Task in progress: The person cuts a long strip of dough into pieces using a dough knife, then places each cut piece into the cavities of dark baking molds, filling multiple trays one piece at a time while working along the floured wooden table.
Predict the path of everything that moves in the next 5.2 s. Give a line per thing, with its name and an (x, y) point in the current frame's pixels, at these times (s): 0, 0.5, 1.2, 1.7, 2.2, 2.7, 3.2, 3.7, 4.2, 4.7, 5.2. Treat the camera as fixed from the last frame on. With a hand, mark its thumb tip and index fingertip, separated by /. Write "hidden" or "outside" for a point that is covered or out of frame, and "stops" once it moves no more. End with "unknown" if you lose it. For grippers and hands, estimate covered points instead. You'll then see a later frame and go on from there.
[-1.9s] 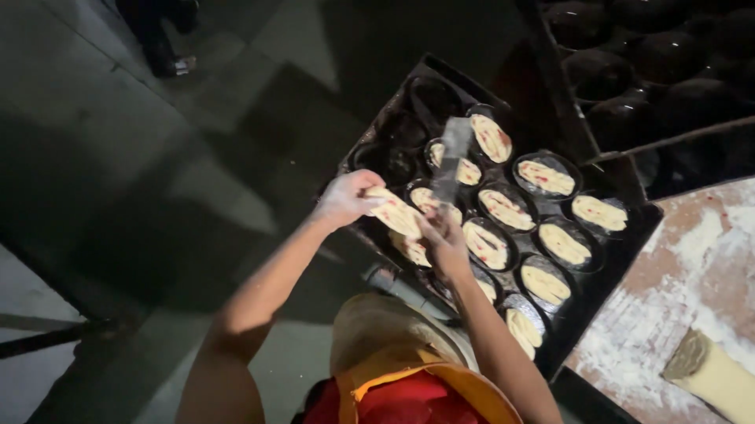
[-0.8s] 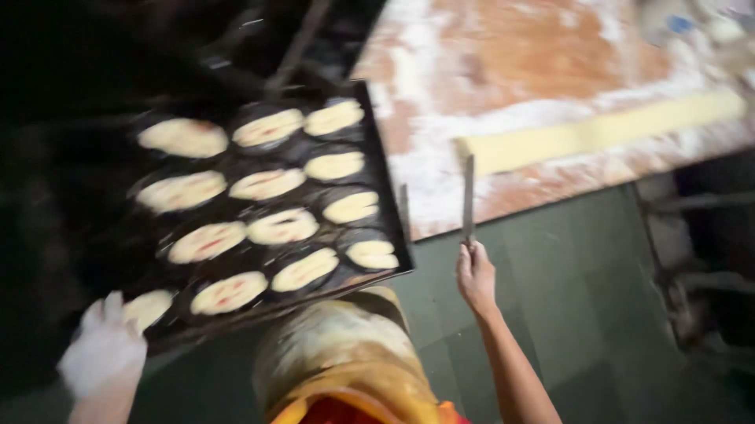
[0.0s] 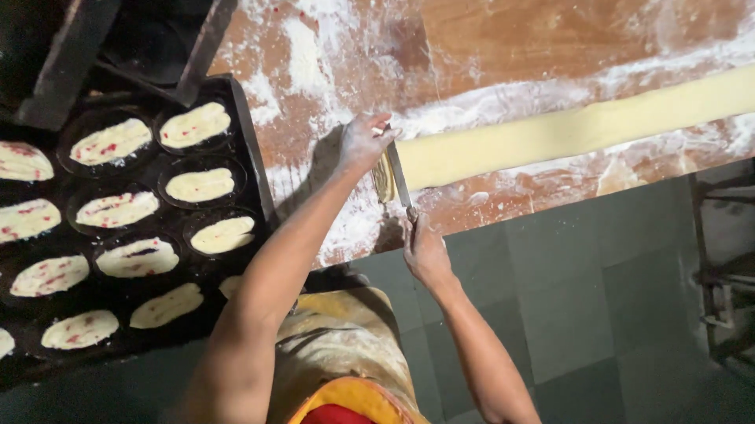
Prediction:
long metal dough knife: (399, 179) (397, 182) (391, 183) (366, 203) (252, 165) outside outside (409, 214) (440, 191) (435, 198) (426, 202)
oval dough slice with red bits: (385, 177) (382, 177) (381, 176) (352, 206) (128, 293) outside outside outside stops
left hand: (396, 133)/(387, 118) (396, 132)/(388, 122) (384, 135)/(375, 121) (357, 193)/(346, 172) (145, 301)/(133, 273) outside outside outside (406, 179)/(405, 162) (432, 151)/(423, 141) (427, 158)/(419, 149)
right hand: (407, 225)/(414, 219) (404, 225)/(412, 223) (395, 220)/(403, 221) (364, 244)/(362, 245) (233, 249)/(237, 214) outside (28, 297)/(21, 263) (396, 272)/(401, 265) (445, 247)/(451, 237) (442, 245)/(448, 244) (434, 251)/(445, 250)

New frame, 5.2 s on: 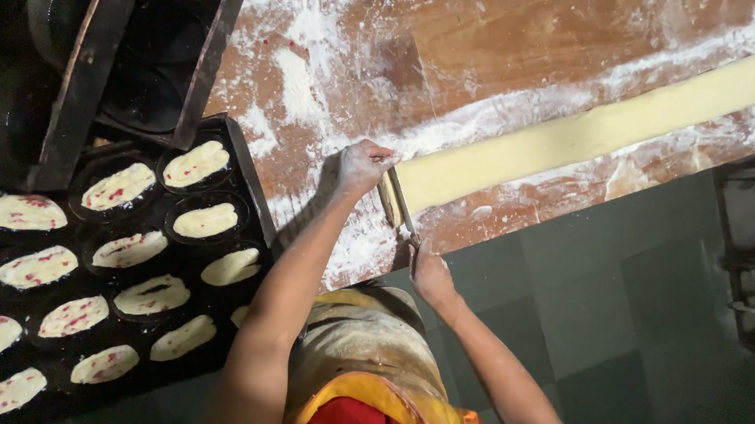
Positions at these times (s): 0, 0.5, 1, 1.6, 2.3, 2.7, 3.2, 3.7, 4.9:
long metal dough knife: (401, 204) (398, 197) (387, 179) (172, 195) outside (141, 216) (277, 264) hidden (417, 216)
oval dough slice with red bits: (389, 198) (391, 197) (358, 211) (108, 318) outside outside outside outside hidden
left hand: (396, 163)/(389, 155) (385, 170)/(378, 153) (362, 207)/(356, 193) (93, 323)/(67, 297) outside outside outside outside (412, 178)/(401, 162)
right hand: (411, 250)/(423, 248) (401, 234)/(405, 229) (381, 224)/(382, 220) (195, 277)/(194, 254) outside (159, 289)/(168, 270) (250, 317)/(262, 302) unknown

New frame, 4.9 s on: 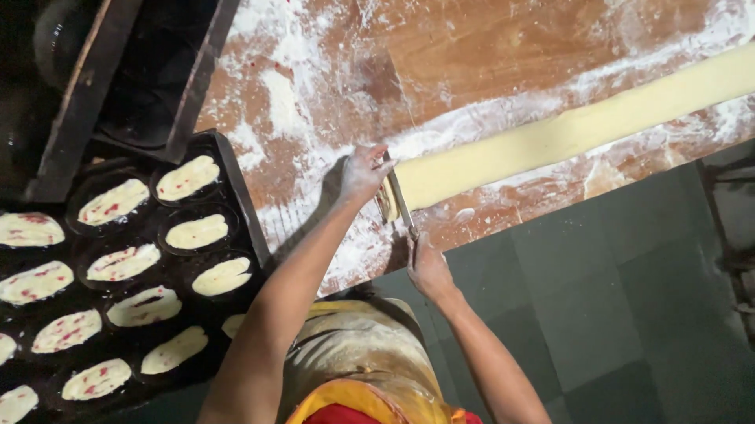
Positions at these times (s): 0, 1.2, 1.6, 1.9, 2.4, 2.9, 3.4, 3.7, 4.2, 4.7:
long metal dough knife: (400, 198) (387, 199) (319, 190) (95, 199) outside (80, 231) (267, 242) (343, 215) (261, 201) (321, 235)
dark baking tray with oval molds: (47, 82) (47, 82) (47, 82) (47, 82) (47, 82) (47, 82) outside outside outside outside
oval dough slice with red bits: (387, 198) (378, 207) (261, 249) (28, 316) outside outside outside outside hidden hidden
left hand: (393, 162)/(383, 148) (372, 202)/(366, 182) (269, 256)/(267, 230) outside outside outside outside outside unknown
right hand: (410, 241)/(419, 242) (392, 235)/(390, 243) (306, 245)/(300, 236) (118, 279)/(122, 275) outside (96, 291)/(97, 288) (237, 274)/(234, 279) (318, 258)/(315, 262) (259, 250)/(260, 261) (310, 291)/(309, 299)

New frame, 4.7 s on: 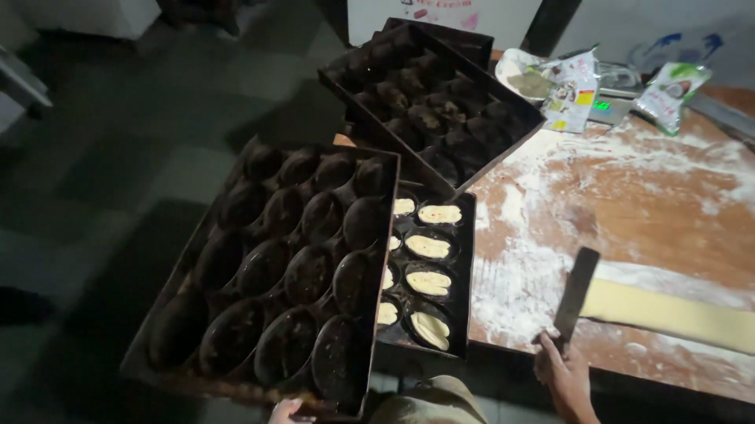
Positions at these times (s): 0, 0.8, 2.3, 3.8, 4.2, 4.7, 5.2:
long metal dough knife: (573, 300) (627, 332) (640, 323) (609, 334) (610, 338) (606, 336) (587, 340)
dark baking tray with oval molds: (283, 265) (332, 255) (385, 267) stops
right hand: (544, 340)/(535, 349) (604, 385)/(598, 382) (647, 362)/(643, 358) (614, 364)/(620, 367) (612, 368)/(616, 372) (614, 366)/(609, 362) (602, 376)/(602, 374)

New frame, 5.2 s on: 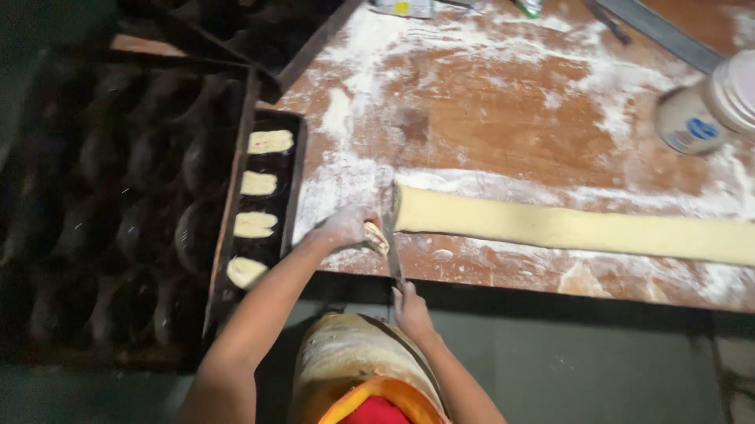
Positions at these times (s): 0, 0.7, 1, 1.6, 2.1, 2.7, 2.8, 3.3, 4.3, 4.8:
long metal dough knife: (393, 253) (225, 166) (135, 157) (103, 174) (414, 210) (409, 216) (411, 214) (410, 220) (406, 216) (390, 169)
oval dough slice with red bits: (375, 237) (167, 233) (127, 251) (155, 244) (176, 273) stops
oval dough slice with red bits: hidden hidden hidden hidden hidden (397, 207) (397, 202) (394, 199) (398, 212) (331, 168)
left hand: (371, 241)/(377, 232) (167, 231)/(156, 215) (122, 263)/(118, 256) (159, 270)/(146, 262) (317, 238)/(311, 229) (405, 192)/(402, 183) (415, 186)/(411, 177) (419, 187)/(416, 177) (400, 216)/(395, 199) (349, 191)/(350, 174)
right hand: (395, 289)/(401, 287) (235, 235)/(239, 223) (160, 231)/(162, 211) (163, 204)/(161, 195) (410, 247)/(414, 244) (402, 253)/(411, 249) (401, 253)/(411, 251) (400, 254)/(410, 257) (403, 251)/(410, 245) (364, 221)/(366, 208)

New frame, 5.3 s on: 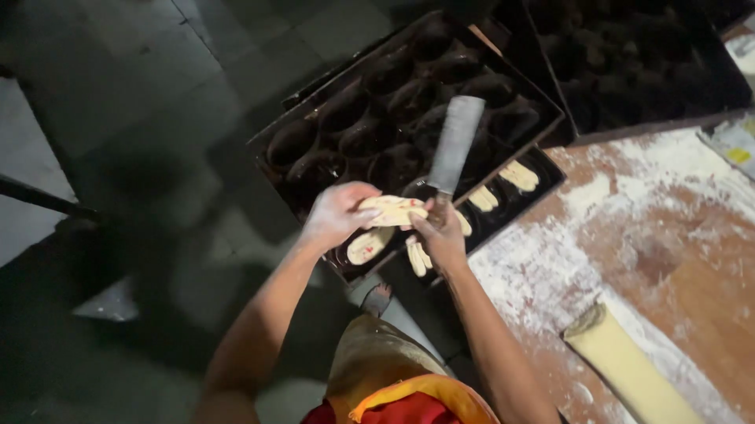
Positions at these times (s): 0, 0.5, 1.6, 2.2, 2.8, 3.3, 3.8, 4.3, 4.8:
long metal dough knife: (452, 155) (343, 147) (586, 371) (565, 370) (556, 365) (577, 351) (588, 340) (583, 337) hidden
oval dough slice with red bits: (393, 211) (333, 182) (375, 241) stops
oval dough slice with red bits: hidden hidden (576, 354) (555, 358) (541, 363) (569, 345) (409, 194) (322, 138) (343, 138)
left hand: (378, 217)/(379, 199) (330, 214)/(327, 195) (596, 342)/(598, 329) (600, 358)/(594, 345) (569, 351)/(566, 320) (565, 350)/(587, 341) (405, 197)/(424, 190) (321, 133)/(328, 139) (345, 144)/(363, 131)
right hand: (414, 216)/(424, 210) (368, 194)/(372, 180) (556, 402)/(576, 406) (537, 394)/(540, 394) (534, 383)/(535, 389) (541, 378)/(552, 369) (549, 366)/(554, 354) (532, 360)/(531, 362) unknown

